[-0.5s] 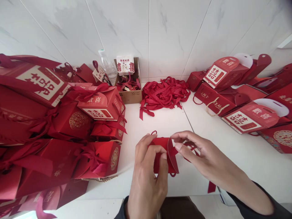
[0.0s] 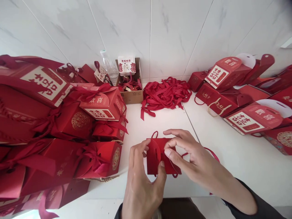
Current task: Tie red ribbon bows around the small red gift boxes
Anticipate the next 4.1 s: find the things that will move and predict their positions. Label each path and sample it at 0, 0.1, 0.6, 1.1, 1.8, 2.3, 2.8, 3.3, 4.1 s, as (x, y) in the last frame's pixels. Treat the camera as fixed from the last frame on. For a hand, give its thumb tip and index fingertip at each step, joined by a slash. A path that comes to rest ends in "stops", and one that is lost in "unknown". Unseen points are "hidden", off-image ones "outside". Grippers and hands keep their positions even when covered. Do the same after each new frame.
red satin ribbon: (176, 153) (175, 152) (169, 152) (146, 150) (159, 152) (156, 150) (165, 151) (165, 152) (181, 151)
left hand: (156, 159)/(151, 142) (153, 159)/(149, 143) (154, 160)/(151, 146) (136, 144)/(138, 147) (146, 155)/(146, 147) (147, 150)/(146, 145) (141, 146)/(141, 148) (140, 148)/(138, 152) (161, 123)/(160, 124)
right hand: (166, 148)/(165, 155) (164, 149)/(163, 155) (158, 150)/(158, 156) (173, 142)/(167, 138) (183, 155)/(181, 159) (189, 147)/(184, 139) (185, 147)/(188, 159) (193, 148)/(205, 168) (208, 121)/(199, 120)

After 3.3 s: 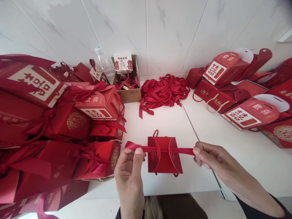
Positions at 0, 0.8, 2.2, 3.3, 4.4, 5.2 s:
red satin ribbon: (164, 150) (179, 149) (174, 130) (162, 149) (165, 155) (166, 165)
left hand: (138, 147)/(137, 152) (158, 122)/(157, 123) (179, 123)/(182, 149) (134, 155)/(138, 168) (136, 163)/(144, 163) (138, 158)/(145, 172)
right hand: (192, 145)/(203, 165) (206, 118)/(197, 117) (189, 126)/(180, 129) (196, 138)/(196, 142) (203, 138)/(200, 142) (194, 144)/(190, 148)

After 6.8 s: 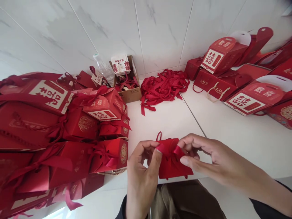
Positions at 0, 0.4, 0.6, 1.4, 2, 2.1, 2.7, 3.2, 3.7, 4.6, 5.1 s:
red satin ribbon: (169, 153) (168, 148) (168, 148) (171, 148) (172, 147) (172, 148) (170, 150) (169, 145) (168, 147) (172, 154) (170, 150)
left hand: (159, 146)/(158, 147) (166, 148)/(172, 145) (169, 151)/(173, 147) (162, 143)/(168, 142) (170, 144)/(178, 148) (171, 144)/(179, 149) (178, 150)/(185, 154) (169, 144)/(179, 157) (167, 144)/(171, 147) (162, 154)/(173, 150) (163, 152)/(166, 151)
right hand: (179, 157)/(177, 154) (171, 147)/(168, 148) (172, 144)/(169, 145) (179, 145)/(174, 139) (176, 151)/(172, 153) (175, 148)/(174, 150) (173, 148)/(172, 152) (175, 140)/(174, 147) (177, 151)/(172, 154) (175, 145)/(167, 142) (173, 147)/(173, 152)

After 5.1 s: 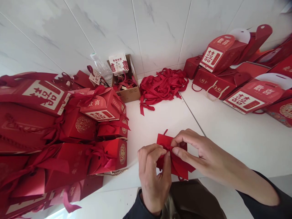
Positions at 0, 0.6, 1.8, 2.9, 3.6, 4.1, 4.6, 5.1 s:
left hand: (162, 152)/(166, 152) (159, 149)/(162, 144) (160, 155)/(160, 161) (154, 162)/(155, 153) (151, 159)/(151, 152) (161, 159)/(164, 152) (157, 150)/(161, 156) (155, 147)/(159, 156)
right hand: (172, 147)/(173, 152) (175, 145)/(175, 149) (180, 140)/(179, 142) (188, 141)/(180, 141) (189, 135)/(184, 129) (178, 138)/(178, 142) (174, 160)/(170, 164) (173, 161)/(173, 165)

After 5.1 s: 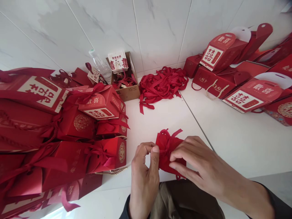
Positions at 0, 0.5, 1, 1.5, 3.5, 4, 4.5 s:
red satin ribbon: (167, 146) (172, 152) (170, 149) (169, 149) (171, 151) stops
left hand: (155, 146)/(159, 154) (163, 157)/(164, 153) (159, 155)/(163, 159) (155, 155)/(160, 163) (154, 146)/(158, 148) (166, 156)/(164, 149) (165, 158)/(164, 149)
right hand: (173, 159)/(173, 164) (185, 156)/(182, 156) (173, 132)/(173, 136) (178, 130)/(179, 133) (174, 186)/(177, 196) unknown

